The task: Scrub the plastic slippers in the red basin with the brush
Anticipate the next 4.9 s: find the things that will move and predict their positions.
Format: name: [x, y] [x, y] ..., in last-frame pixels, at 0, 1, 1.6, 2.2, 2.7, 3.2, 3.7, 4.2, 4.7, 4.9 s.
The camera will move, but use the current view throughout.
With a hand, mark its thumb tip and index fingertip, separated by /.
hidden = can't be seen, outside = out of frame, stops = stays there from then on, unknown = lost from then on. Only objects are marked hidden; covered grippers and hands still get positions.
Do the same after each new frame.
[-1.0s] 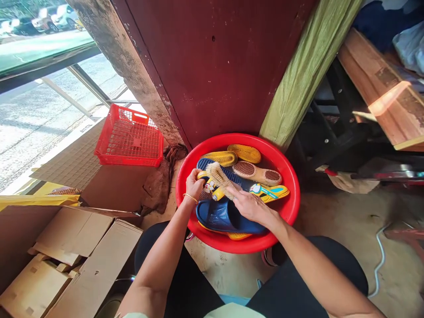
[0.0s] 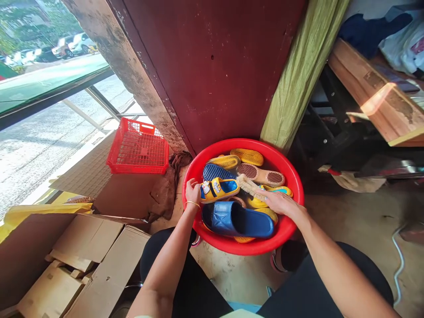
scrub brush with pale bristles: [250, 186] [225, 182] [251, 173] [242, 182] [253, 174] [250, 184] [254, 183] [263, 182] [264, 176] [252, 174]
yellow and blue cartoon child's slipper: [219, 189] [217, 189] [229, 186] [230, 186] [238, 183] [232, 187] [224, 200] stops
yellow and blue cartoon child's slipper: [224, 163] [224, 163] [224, 163] [224, 163] [224, 163] [224, 163] [224, 163] [230, 164] [237, 181] [236, 181]
left hand: [202, 186]/[198, 181] [216, 187]/[210, 176] [216, 181]/[217, 178] [232, 197]/[225, 182] [231, 200]/[230, 181] [232, 201]/[227, 189] [222, 171]/[221, 164] [228, 166]/[227, 160] [230, 193]/[234, 180] [229, 178]/[225, 171]
right hand: [267, 200]/[256, 190] [247, 197]/[236, 187] [260, 190]/[254, 179] [251, 195]/[246, 187] [259, 189]/[256, 179] [262, 200]/[255, 189] [270, 199]/[260, 191] [276, 197]/[265, 190] [277, 193]/[268, 179] [264, 193]/[255, 181]

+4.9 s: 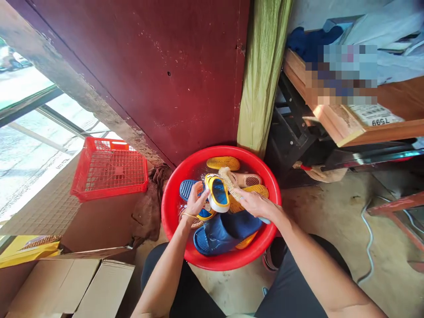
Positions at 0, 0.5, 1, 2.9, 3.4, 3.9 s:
scrub brush with pale bristles: [231, 183] [230, 199] [223, 193] [211, 184] [239, 162] [254, 159]
yellow and blue cartoon child's slipper: [217, 193] [209, 187] [215, 191] [208, 196] [207, 205] [212, 203]
left hand: [208, 191]/[205, 183] [206, 186]/[205, 181] [215, 192]/[212, 185] [200, 190]/[212, 191] [200, 208]/[206, 191] [219, 171]/[222, 158]
right hand: [243, 201]/[234, 190] [246, 217]/[235, 207] [227, 208]/[220, 201] [232, 202]/[225, 189] [249, 184]/[245, 170] [258, 176]/[256, 164]

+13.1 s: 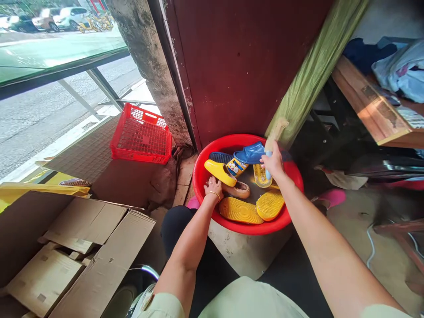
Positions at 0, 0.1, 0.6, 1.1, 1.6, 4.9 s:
scrub brush with pale bristles: [274, 137] [273, 139] [251, 172] [253, 168] [251, 177] [254, 184]
beige plastic sandal: [236, 189] [236, 189] [239, 183] [243, 180] [237, 191] [229, 164]
left hand: [221, 193]/[222, 182] [219, 194]/[220, 184] [230, 185]/[230, 178] [235, 181]/[235, 173] [213, 164]/[213, 162] [231, 167]/[231, 165]
right hand: [263, 156]/[273, 141] [261, 162]/[269, 146] [256, 194]/[254, 176] [259, 189]/[254, 175] [257, 193]/[252, 190] [253, 199]/[255, 192]

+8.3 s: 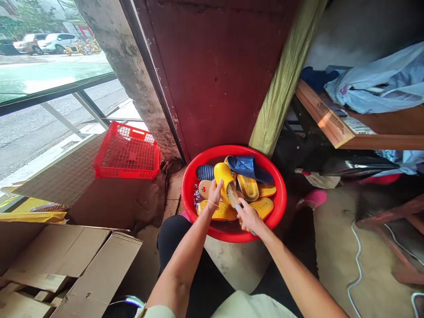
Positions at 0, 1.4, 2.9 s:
scrub brush with pale bristles: [233, 196] [238, 213] [236, 182]
yellow closed-toe slipper: [225, 181] [220, 191] [213, 183]
left hand: [224, 181]/[224, 180] [207, 177]/[210, 177] [227, 201]/[226, 194]
right hand: [238, 204]/[238, 195] [252, 226]/[240, 219] [246, 195]/[251, 183]

